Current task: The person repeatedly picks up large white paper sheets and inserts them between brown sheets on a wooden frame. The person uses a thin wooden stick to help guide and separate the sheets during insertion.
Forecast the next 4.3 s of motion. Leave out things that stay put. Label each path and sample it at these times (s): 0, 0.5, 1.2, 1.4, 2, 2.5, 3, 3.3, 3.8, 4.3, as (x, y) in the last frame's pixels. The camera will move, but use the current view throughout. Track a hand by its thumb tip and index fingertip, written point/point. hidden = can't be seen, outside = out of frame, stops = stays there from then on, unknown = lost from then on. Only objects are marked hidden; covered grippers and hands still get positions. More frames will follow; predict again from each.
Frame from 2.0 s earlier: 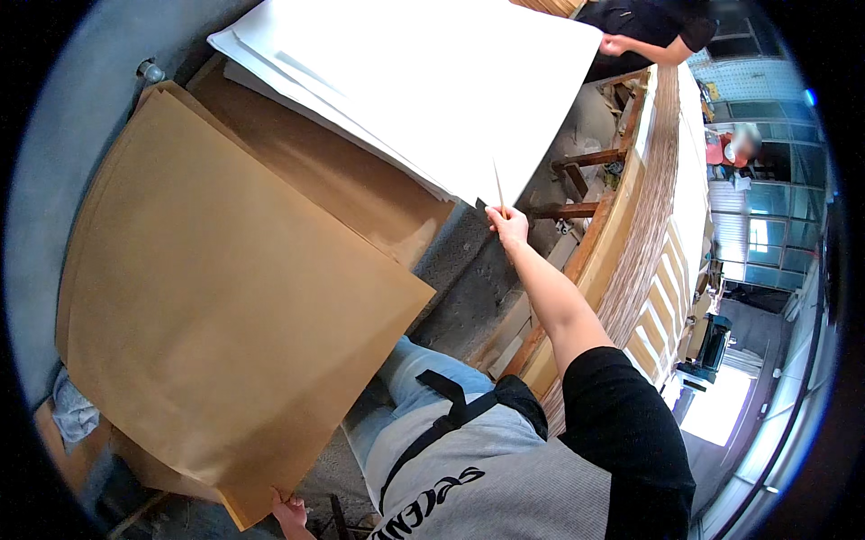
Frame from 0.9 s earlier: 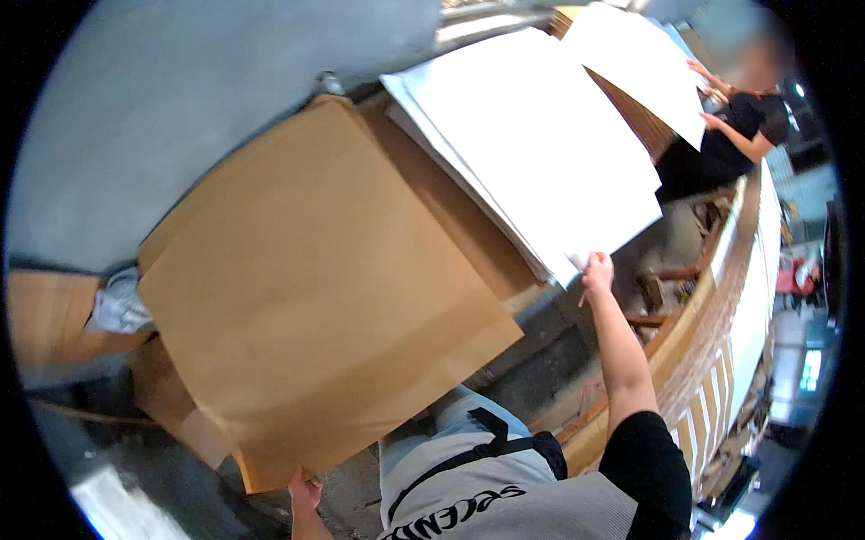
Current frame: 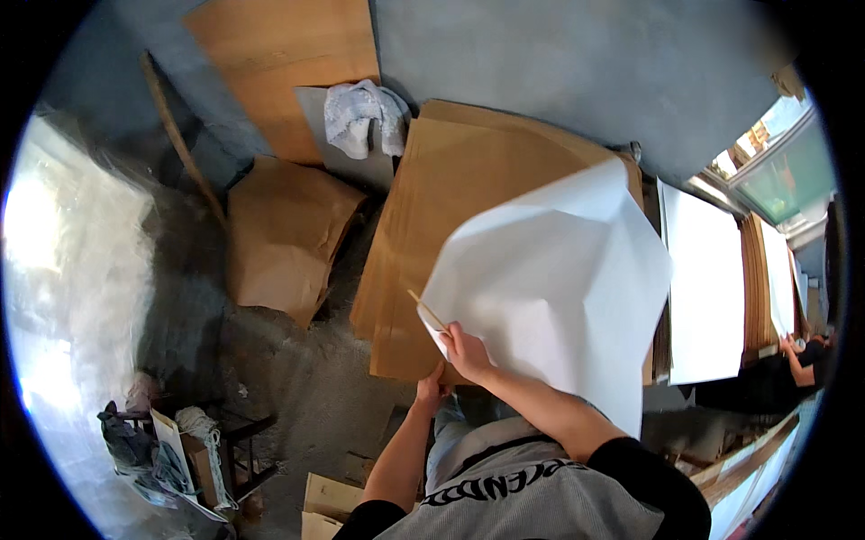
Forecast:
thin wooden stick: (437, 320) (478, 388) (615, 364) (640, 357) (641, 393) (621, 407) (615, 397) (614, 397) (616, 387) (672, 384)
large white paper sheet: (554, 290) (530, 247) (521, 254) (525, 272) (528, 288) (533, 290) (537, 284) (541, 285) (555, 282) (671, 300)
bunch of brown paper sheets: (446, 196) (574, 374) (539, 382) (530, 383) (389, 307) (383, 278) (392, 254) (402, 241) (440, 222) (624, 344)
left hand: (440, 364)/(444, 370) (428, 370)/(434, 375) (418, 373)/(423, 378) (429, 381)/(427, 383) (404, 367)/(411, 374) (398, 366)/(407, 372) (387, 365)/(394, 372) (393, 364)/(401, 372) (408, 360)/(414, 368) (569, 139)/(551, 117)
right hand: (444, 337)/(451, 333) (489, 383)/(492, 390) (632, 340)/(630, 348) (634, 351)/(632, 354) (637, 382)/(635, 388) (625, 389)/(620, 394) (610, 388)/(605, 394) (609, 388)/(605, 393) (610, 379)/(600, 389) (667, 379)/(656, 380)

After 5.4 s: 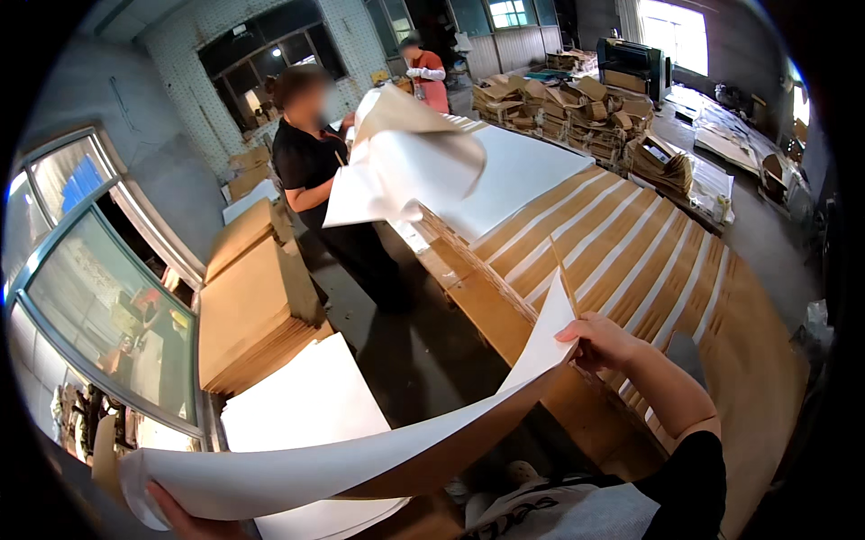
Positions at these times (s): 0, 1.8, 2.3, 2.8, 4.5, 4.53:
thin wooden stick: (570, 297) hidden (512, 233) (496, 265) (486, 271) (486, 271)
large white paper sheet: (365, 462) hidden (480, 154) (483, 179) (471, 182) (471, 182)
bunch of brown paper sheets: (453, 452) (413, 57) (428, 122) (443, 155) stops
left hand: (141, 461)/(151, 433) (301, 37)/(320, 29) (418, 159)/(427, 163) (424, 192)/(431, 195) (405, 189)/(407, 194) (405, 189)/(406, 194)
right hand: (563, 331)/(567, 344) (589, 39)/(580, 37) (509, 222)/(512, 228) (495, 255)/(503, 264) stops

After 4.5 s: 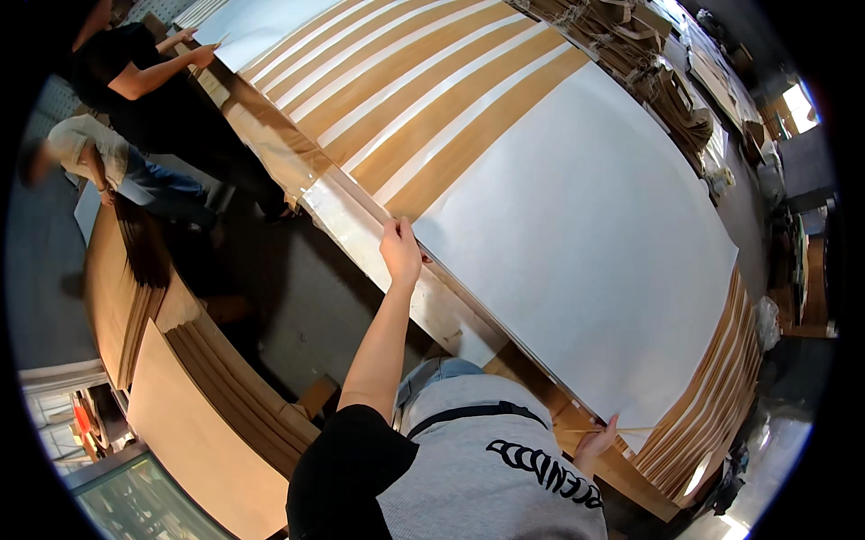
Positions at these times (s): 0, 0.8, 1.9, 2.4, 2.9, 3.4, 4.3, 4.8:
thin wooden stick: (601, 431) (607, 430) (603, 428) (610, 437) (602, 435) (584, 453) (551, 500) (553, 530)
large white paper sheet: (588, 243) (588, 241) (593, 282) (596, 293) (594, 285) (606, 289) (653, 306) (653, 306)
bunch of brown paper sheets: (489, 131) (490, 133) (631, 223) (680, 257) (688, 268) (704, 289) (681, 368) hidden
left hand: (406, 219)/(412, 230) (404, 219)/(409, 232) (478, 307)/(489, 299) (478, 305)/(489, 296) (475, 303)/(486, 297) (475, 301)/(485, 295) (560, 473)/(562, 472) (590, 501)/(589, 499)
right hand: (619, 416)/(614, 410) (617, 415)/(610, 413) (604, 416)/(592, 416) (612, 424)/(591, 430) (607, 423)/(590, 424) (604, 440)/(594, 438) (547, 510)/(541, 506) (560, 528)/(555, 525)

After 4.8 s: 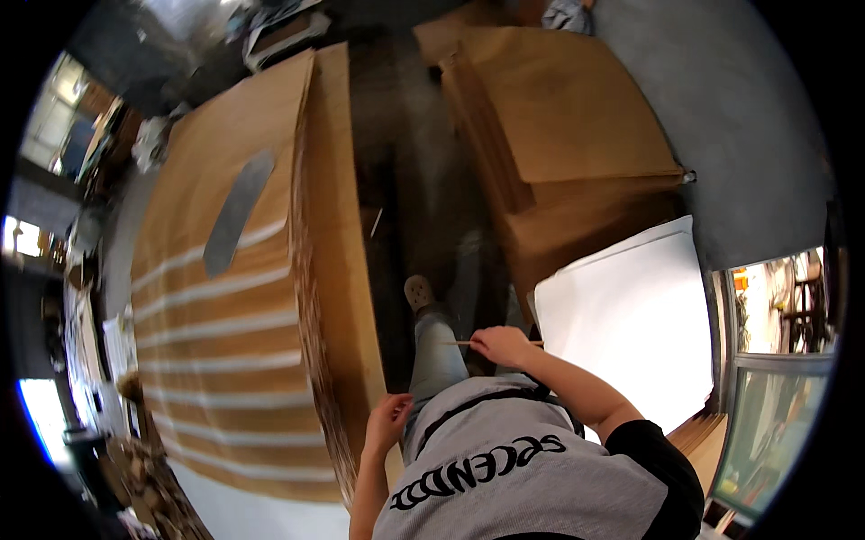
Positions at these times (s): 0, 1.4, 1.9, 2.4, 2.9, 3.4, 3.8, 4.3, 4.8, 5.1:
thin wooden stick: (487, 343) (517, 144) (490, 182) (532, 94) (544, 79) (545, 76) (538, 71) (539, 76) (541, 69) (535, 57)
bunch of brown paper sheets: (568, 108) (568, 108) (569, 119) (565, 88) (567, 88) (569, 86) (568, 83) (571, 91) (571, 86) (574, 82)
left hand: (411, 405)/(411, 399) (452, 61)/(451, 70) (465, 70)/(461, 79) (452, 49)/(449, 55) (388, 55)/(386, 58) (392, 52)/(390, 55) (402, 47)/(400, 50) (403, 48)/(400, 51) (407, 49)/(404, 53) (399, 54)/(397, 57)
right hand: (476, 346)/(480, 342) (513, 132)/(505, 140) (500, 176)/(496, 179) (531, 88)/(535, 98) (540, 76)/(540, 77) (540, 73)/(541, 73) (537, 68)/(538, 68) (535, 72)/(535, 70) (538, 65)/(538, 65) (535, 55)/(534, 54)

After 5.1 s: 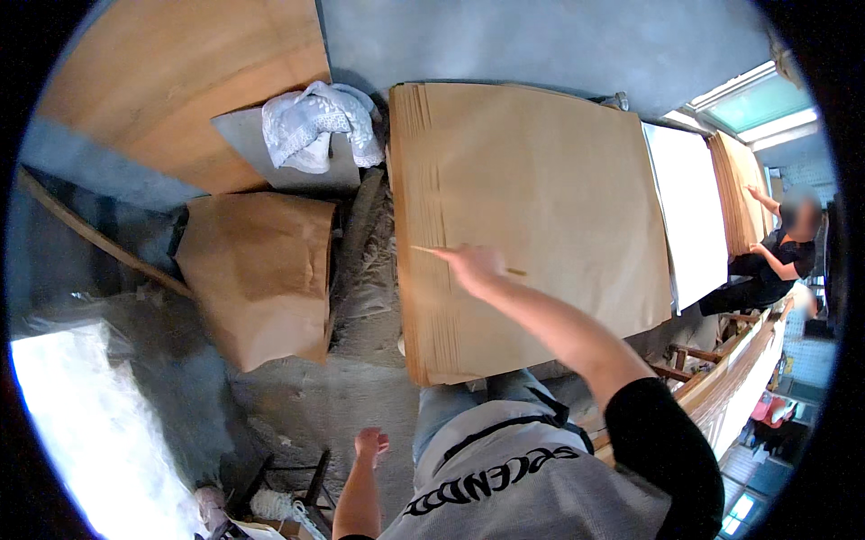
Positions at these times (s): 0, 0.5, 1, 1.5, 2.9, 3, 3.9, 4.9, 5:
thin wooden stick: (468, 259) (461, 267) (486, 269) (524, 264) (496, 237) (502, 233) (562, 274) (623, 337) (618, 349)
bunch of brown paper sheets: (534, 216) (542, 220) (540, 227) (549, 223) (551, 215) (550, 222) (551, 255) (554, 232) (551, 235)
left hand: (377, 431)/(380, 431) (379, 434)/(381, 435) (382, 400)/(384, 400) (370, 415)/(372, 417) (452, 307)/(450, 312) (454, 308)/(452, 313) (458, 344)/(454, 332) (500, 362)/(496, 364) (499, 380)/(492, 377)
right hand: (467, 260)/(448, 254) (458, 265)/(443, 257) (462, 265)/(462, 263) (512, 264)/(492, 252) (494, 238)/(481, 225) (500, 237)/(486, 224) (565, 285)/(563, 281) (616, 332)/(615, 336) (614, 342)/(614, 335)

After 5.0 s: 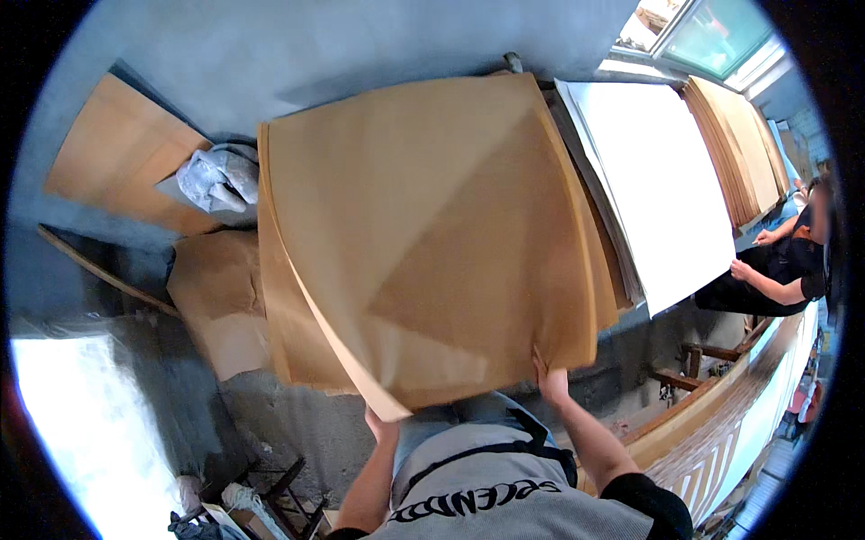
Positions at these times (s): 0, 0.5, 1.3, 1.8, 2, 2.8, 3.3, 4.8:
thin wooden stick: (543, 364) (548, 323) (566, 353) (554, 366) (549, 366) (649, 315) (686, 284) (583, 302)
bunch of brown paper sheets: (432, 236) (427, 239) (410, 263) (430, 252) (444, 243) (442, 235) (430, 232) (524, 334)
large white paper sheet: (653, 186) (653, 186) (653, 186) (653, 186) (653, 186) (657, 209) (677, 192) (437, 228)
left hand: (382, 392)/(380, 388) (367, 357)/(373, 360) (395, 374)/(401, 378) (386, 375)/(392, 378) (380, 374)/(385, 376) (362, 382)/(366, 388) (392, 376)/(396, 382) (398, 380)/(404, 383)
right hand: (536, 356)/(539, 347) (536, 309)/(538, 321) (557, 331)/(557, 340) (548, 338)/(549, 350) (541, 343)/(538, 357) (643, 315)/(644, 317) (686, 262)/(683, 263) (581, 277)/(577, 282)

